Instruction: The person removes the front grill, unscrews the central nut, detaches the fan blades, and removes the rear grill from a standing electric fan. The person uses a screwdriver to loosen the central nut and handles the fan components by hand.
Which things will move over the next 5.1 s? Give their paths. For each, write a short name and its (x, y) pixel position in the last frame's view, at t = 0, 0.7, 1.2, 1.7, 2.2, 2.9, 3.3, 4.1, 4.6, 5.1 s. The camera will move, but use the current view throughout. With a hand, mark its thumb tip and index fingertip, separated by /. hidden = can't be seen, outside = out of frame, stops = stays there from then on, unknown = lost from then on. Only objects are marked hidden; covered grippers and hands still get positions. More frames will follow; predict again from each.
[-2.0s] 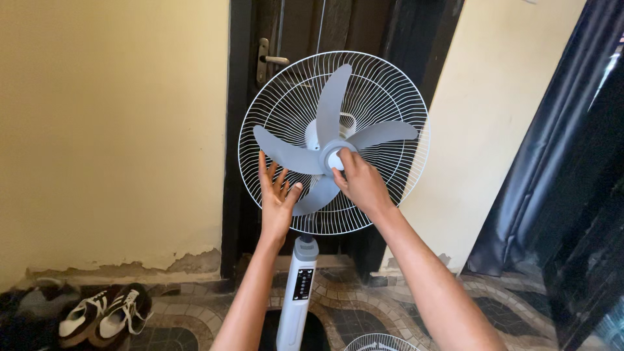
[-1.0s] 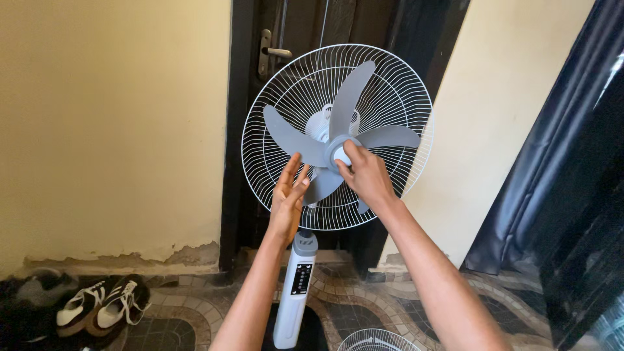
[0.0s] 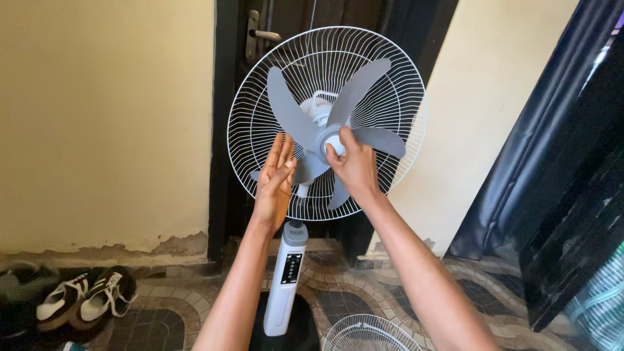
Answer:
left hand: (290, 164)/(279, 134) (304, 197)/(290, 150) (275, 193)/(297, 163) (281, 192)/(297, 163) (272, 192)/(296, 161) (269, 191)/(292, 159) (264, 177)/(263, 147) (272, 173)/(258, 165) (275, 175)/(257, 168) (234, 153)/(223, 127)
right hand: (328, 147)/(341, 143) (327, 145)/(346, 141) (329, 149)/(343, 143) (334, 146)/(348, 142) (328, 150)/(337, 145) (329, 150)/(338, 145) (331, 159)/(332, 148) (333, 154)/(346, 140) stops

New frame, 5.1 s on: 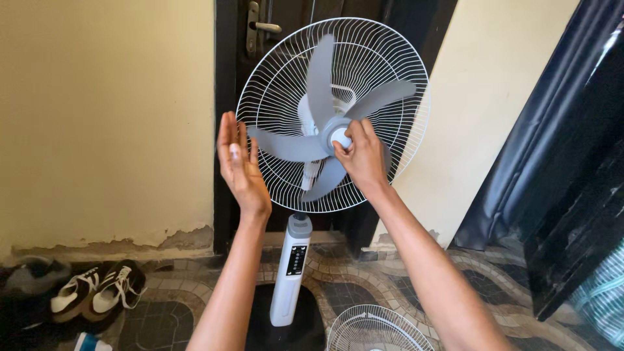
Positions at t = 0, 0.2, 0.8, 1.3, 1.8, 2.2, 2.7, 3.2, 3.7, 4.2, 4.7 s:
left hand: (235, 146)/(224, 120) (244, 157)/(237, 147) (281, 146)/(285, 130) (275, 140)/(285, 123) (298, 167)/(274, 143) (267, 156)/(264, 151) (270, 161)/(256, 143) (270, 159)/(260, 146) (271, 162)/(259, 149) (274, 165)/(248, 139) (275, 167)/(246, 137)
right hand: (335, 145)/(349, 137) (334, 143)/(347, 135) (331, 144)/(341, 133) (334, 146)/(336, 133) (332, 143)/(336, 129) (349, 146)/(339, 135) (333, 141)/(344, 129) (333, 140)/(348, 130) (348, 123)/(347, 136) (343, 147)/(339, 134) (343, 141)/(354, 126)

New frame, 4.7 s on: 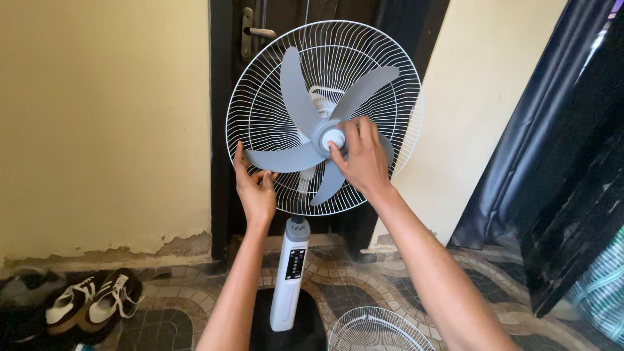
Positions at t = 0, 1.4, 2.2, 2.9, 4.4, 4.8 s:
left hand: (268, 173)/(238, 144) (266, 174)/(253, 146) (261, 174)/(243, 146) (320, 202)/(307, 179) (300, 180)/(314, 194) (302, 182)/(313, 192)
right hand: (334, 146)/(344, 131) (328, 143)/(347, 139) (328, 156)/(330, 138) (327, 143)/(339, 133) (324, 149)/(332, 134) (323, 158)/(324, 140)

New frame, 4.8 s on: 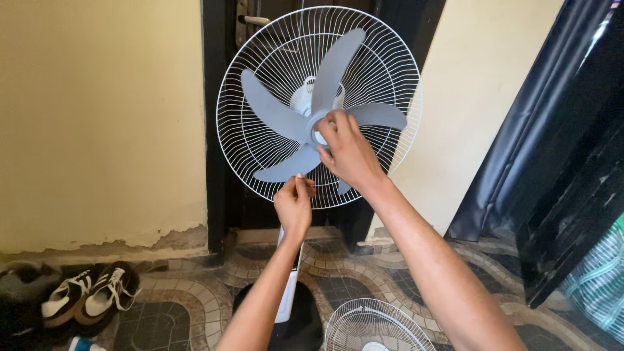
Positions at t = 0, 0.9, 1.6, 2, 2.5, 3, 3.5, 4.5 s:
left hand: (299, 175)/(310, 185) (291, 171)/(305, 183) (290, 173)/(290, 175) (284, 171)/(290, 173) (289, 183)/(291, 172) (282, 178)/(285, 169) (277, 178)/(281, 169) (273, 178)/(278, 169)
right hand: (320, 150)/(321, 131) (324, 135)/(336, 118) (325, 144)/(325, 129) (322, 145)/(328, 128) (322, 139)/(334, 117) (323, 134)/(338, 124) (321, 136)/(339, 126) (326, 146)/(329, 128)

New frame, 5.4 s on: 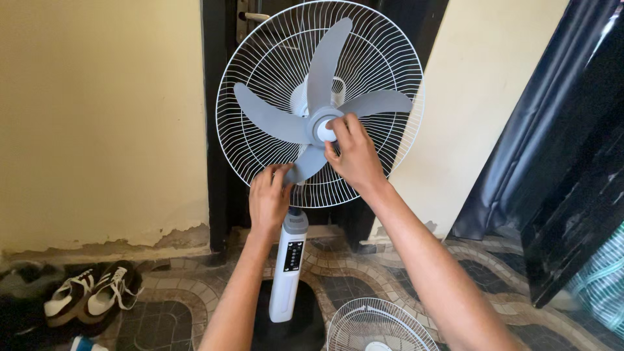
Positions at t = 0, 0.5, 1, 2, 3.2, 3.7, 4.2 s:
left hand: (290, 185)/(289, 163) (313, 198)/(303, 167) (294, 189)/(304, 166) (272, 179)/(276, 155) stops
right hand: (327, 142)/(331, 127) (324, 130)/(343, 121) (324, 142)/(336, 127) (328, 146)/(322, 126) (320, 140)/(327, 127) (322, 137)/(345, 122) (321, 133)/(339, 125)

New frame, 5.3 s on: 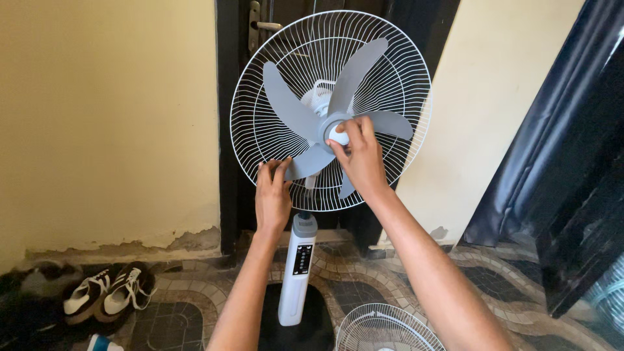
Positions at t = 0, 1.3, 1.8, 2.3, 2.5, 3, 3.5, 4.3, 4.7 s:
white round blade nut: (339, 136) (344, 154) (335, 231) (317, 304) (319, 329) (308, 332) hidden hidden hidden
left hand: (287, 182)/(288, 158) (300, 184)/(290, 156) (266, 190)/(267, 188) (271, 275)/(277, 269) (292, 304)/(291, 295) (297, 313)/(293, 308) (345, 301)/(348, 296) (312, 170)/(307, 152) (333, 172)/(330, 142)
right hand: (329, 143)/(340, 129) (344, 161)/(347, 150) (347, 237)/(335, 222) (319, 308)/(317, 297) (319, 332)/(317, 322) (309, 338)/(309, 322) (335, 285)/(340, 276) (359, 124)/(376, 103) (353, 132)/(365, 132)

